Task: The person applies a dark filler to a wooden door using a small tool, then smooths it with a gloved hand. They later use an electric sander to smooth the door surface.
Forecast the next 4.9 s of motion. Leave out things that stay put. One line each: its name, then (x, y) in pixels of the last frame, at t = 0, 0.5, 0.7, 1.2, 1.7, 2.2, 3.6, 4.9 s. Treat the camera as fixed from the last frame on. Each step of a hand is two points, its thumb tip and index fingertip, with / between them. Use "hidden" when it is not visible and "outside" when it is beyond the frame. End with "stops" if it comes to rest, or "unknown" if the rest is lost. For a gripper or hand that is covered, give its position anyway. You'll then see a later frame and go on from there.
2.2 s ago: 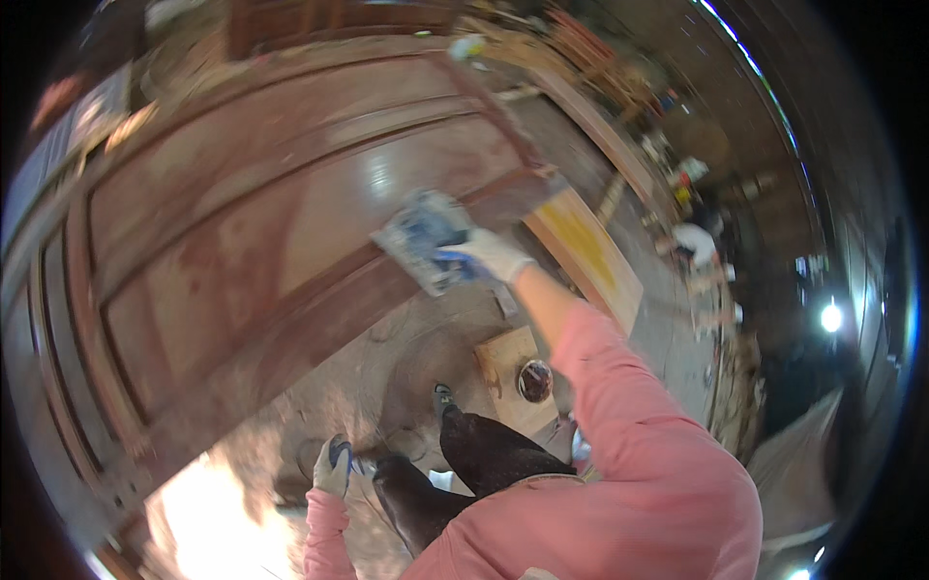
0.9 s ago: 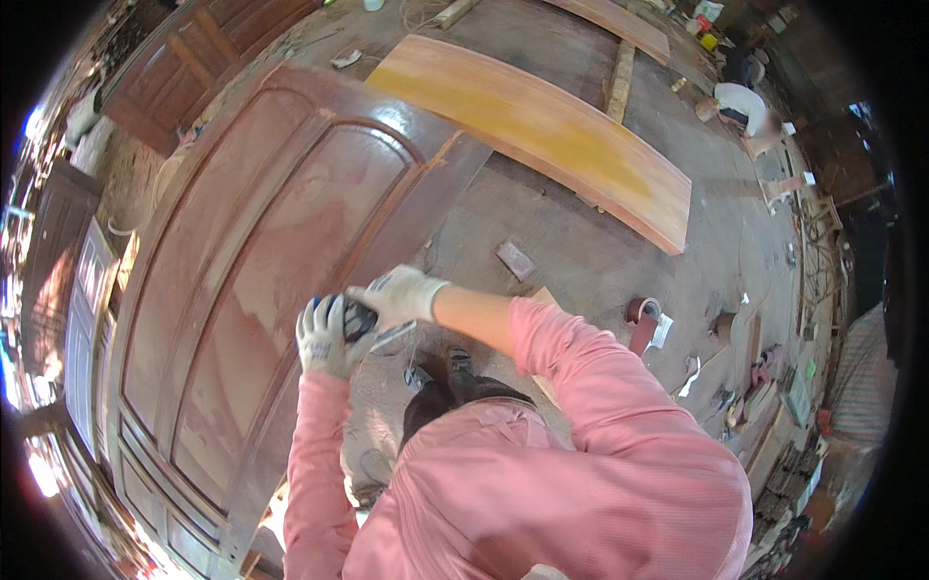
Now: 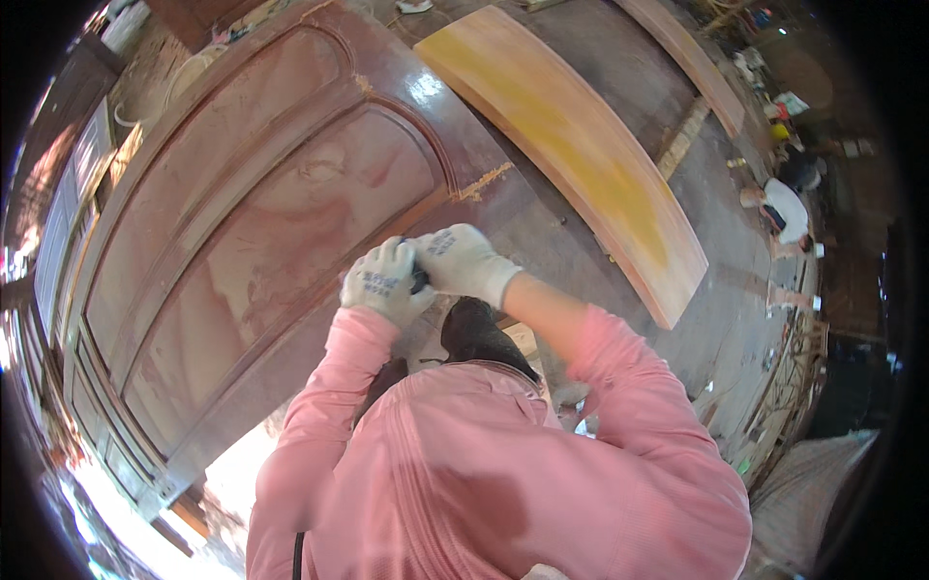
blue electric sander: (415, 273) (521, 204) (486, 225) (347, 336) (420, 276) (516, 209) (460, 223) (272, 392)
left hand: (426, 287)/(409, 248) (567, 197)/(557, 174) (536, 218)/(522, 190) (372, 365)/(343, 327) (450, 293)/(434, 250) (563, 198)/(555, 182) (511, 214)/(496, 195) (227, 397)/(227, 399)
right hand: (423, 270)/(420, 258) (565, 194)/(561, 189) (535, 213)/(530, 207) (372, 347)/(358, 323) (452, 279)/(443, 262) (566, 198)/(561, 193) (512, 221)/(502, 211) (278, 393)/(276, 380)

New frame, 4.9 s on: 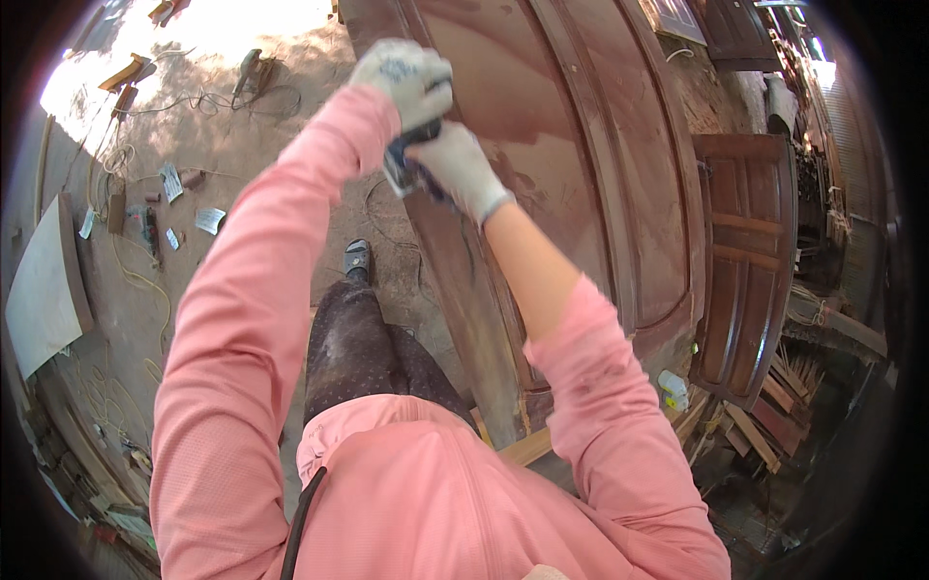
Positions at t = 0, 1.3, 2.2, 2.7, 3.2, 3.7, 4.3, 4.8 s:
blue electric sander: (412, 142) (396, 118) (489, 314) (465, 248) (464, 252) (437, 175) (431, 122) (461, 263)
left hand: (442, 86)/(435, 80) (423, 54)/(411, 50) (542, 345)/(540, 332) (526, 247)/(519, 236) (529, 253)/(519, 243) (505, 153)/(494, 144) (475, 65)/(465, 61) (517, 246)/(512, 234)
right hand: (407, 151)/(416, 147) (377, 130)/(394, 128) (493, 357)/(508, 331) (477, 285)/(486, 268) (483, 289)/(495, 262) (448, 200)/(461, 172) (421, 118)/(440, 100) (463, 283)/(480, 251)

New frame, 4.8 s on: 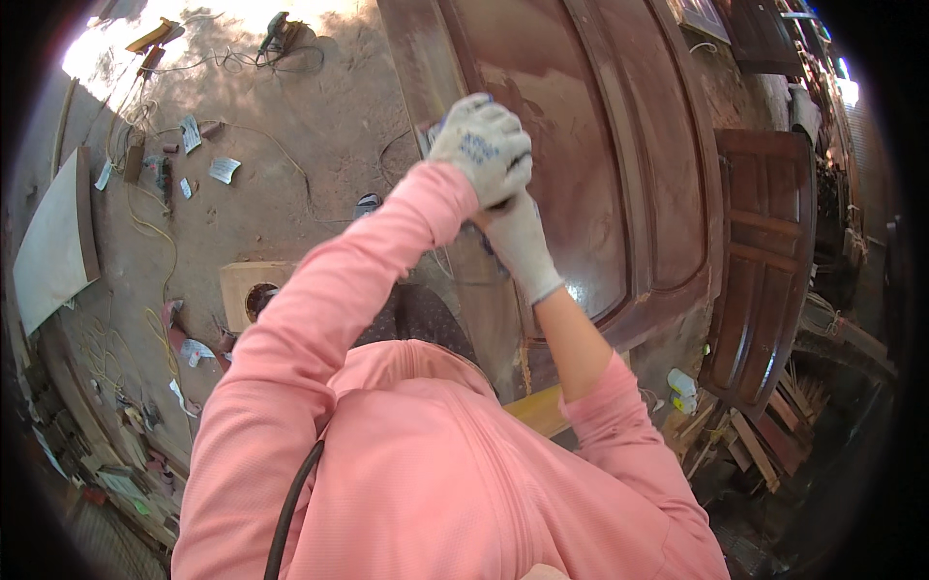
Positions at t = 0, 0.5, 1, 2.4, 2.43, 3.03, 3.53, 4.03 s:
blue electric sander: (464, 181) (475, 265) (427, 90) (462, 168) (468, 191) (444, 165) (477, 287) (475, 211)
left hand: (523, 161)/(518, 152) (528, 303)/(525, 292) (469, 41)/(461, 36) (511, 139)/(508, 124) (514, 175)/(512, 159) (482, 146)/(485, 128) (514, 342)/(519, 320) (520, 234)/(521, 213)
right hand: (466, 204)/(486, 178) (471, 325)/(504, 290) (421, 91)/(445, 69) (460, 164)/(486, 134) (464, 201)/(490, 165) (445, 178)/(465, 144) (473, 355)/(492, 326) (481, 250)/(508, 213)

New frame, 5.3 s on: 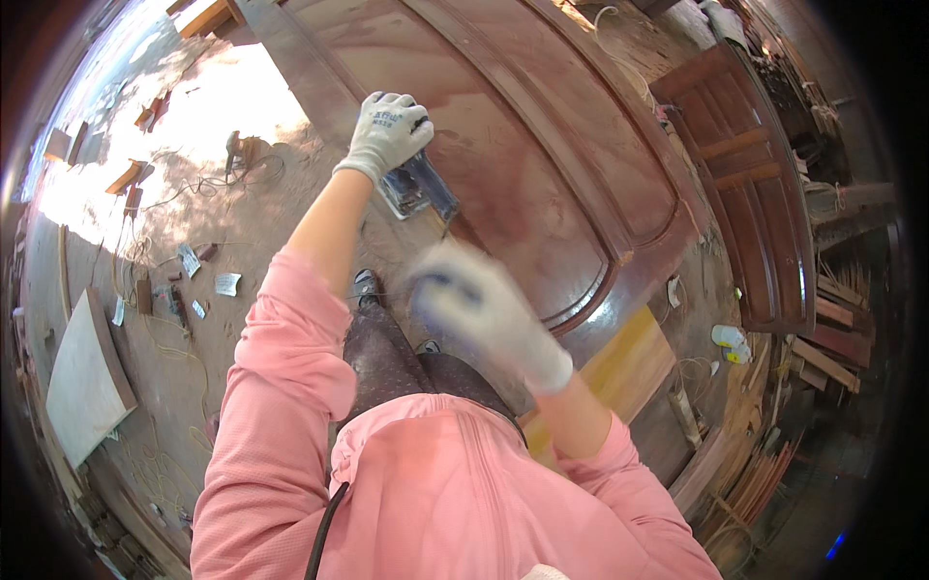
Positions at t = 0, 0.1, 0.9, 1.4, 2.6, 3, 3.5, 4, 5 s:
blue electric sander: (409, 177) (419, 193) (380, 168) (402, 208) (385, 166) (379, 179) (464, 307) (404, 234) (445, 267)
left hand: (424, 126)/(417, 124) (435, 145)/(427, 143) (406, 124)/(397, 121) (454, 196)/(442, 192) (417, 121)/(408, 121) (410, 131)/(401, 132) (519, 330)/(511, 318) (448, 197)/(438, 193) (484, 252)/(478, 237)
right hand: (423, 314)/(412, 293) (446, 207)/(457, 174) (379, 169)/(393, 142) (424, 253)/(443, 205) (387, 177)/(401, 150) (384, 184)/(398, 167) (492, 362)/(497, 324) (415, 246)/(431, 219) (457, 278)/(469, 257)

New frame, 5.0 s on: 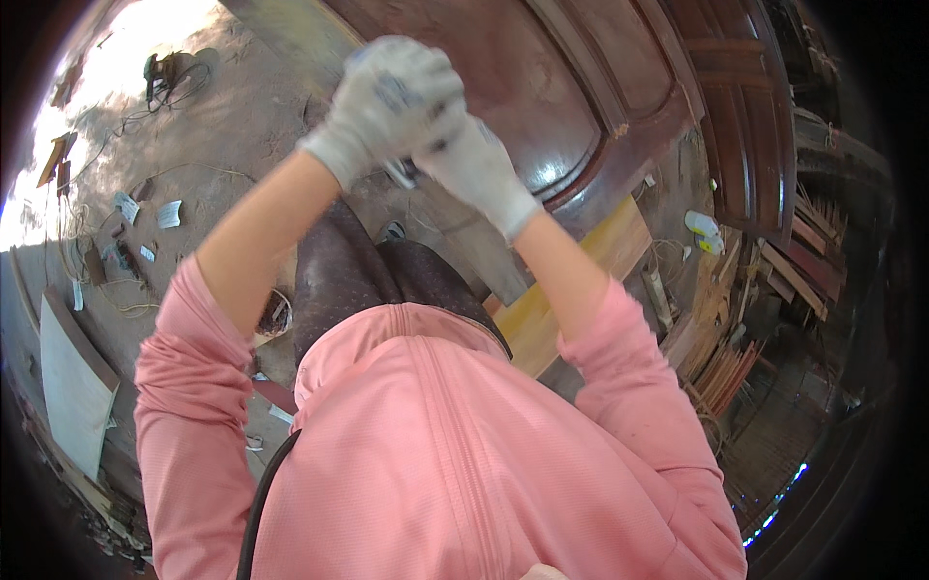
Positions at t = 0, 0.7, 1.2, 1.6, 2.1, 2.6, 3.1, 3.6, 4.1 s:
blue electric sander: (402, 139) (511, 283) (511, 295) (492, 276) (479, 272) (477, 286) (510, 305) (516, 314) (502, 309)
left hand: (452, 115)/(444, 98) (554, 350)/(554, 332) (555, 356)/(558, 335) (539, 339)/(546, 313) (518, 336)/(531, 310) (512, 353)/(528, 324) (544, 375)/(555, 352) (548, 381)/(559, 358) (540, 377)/(550, 356)
right hand: (418, 150)/(431, 124) (517, 347)/(532, 324) (526, 353)/(540, 331) (513, 332)/(524, 312) (493, 331)/(503, 312) (482, 347)/(495, 323) (517, 365)/(535, 345) (521, 372)/(539, 356) (513, 370)/(529, 353)

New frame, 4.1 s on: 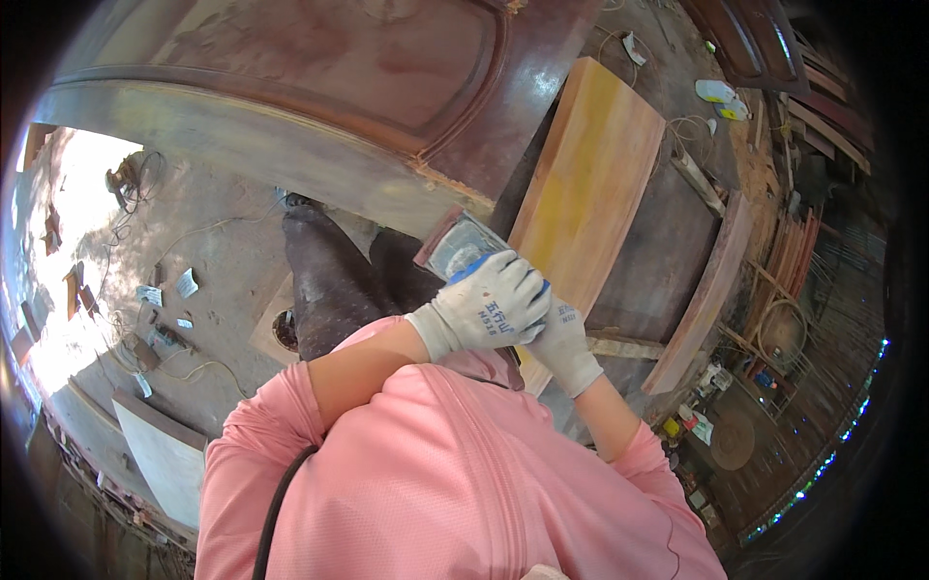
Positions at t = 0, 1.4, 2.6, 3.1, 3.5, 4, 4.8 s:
blue electric sander: (470, 258) (350, 180) (250, 134) (277, 145) (146, 134) (130, 126) (130, 132)
left hand: (535, 326)/(539, 298) (416, 225)/(409, 192) (294, 115)/(278, 111) (317, 135)/(302, 134) (132, 97)/(130, 96) (108, 89)/(105, 96) (107, 93)/(107, 97)
right hand: (514, 321)/(526, 297) (409, 237)/(419, 197) (300, 169)/(303, 136) (338, 187)/(343, 158) (161, 129)/(162, 101) (138, 121)/(144, 90) (139, 126)/(142, 96)

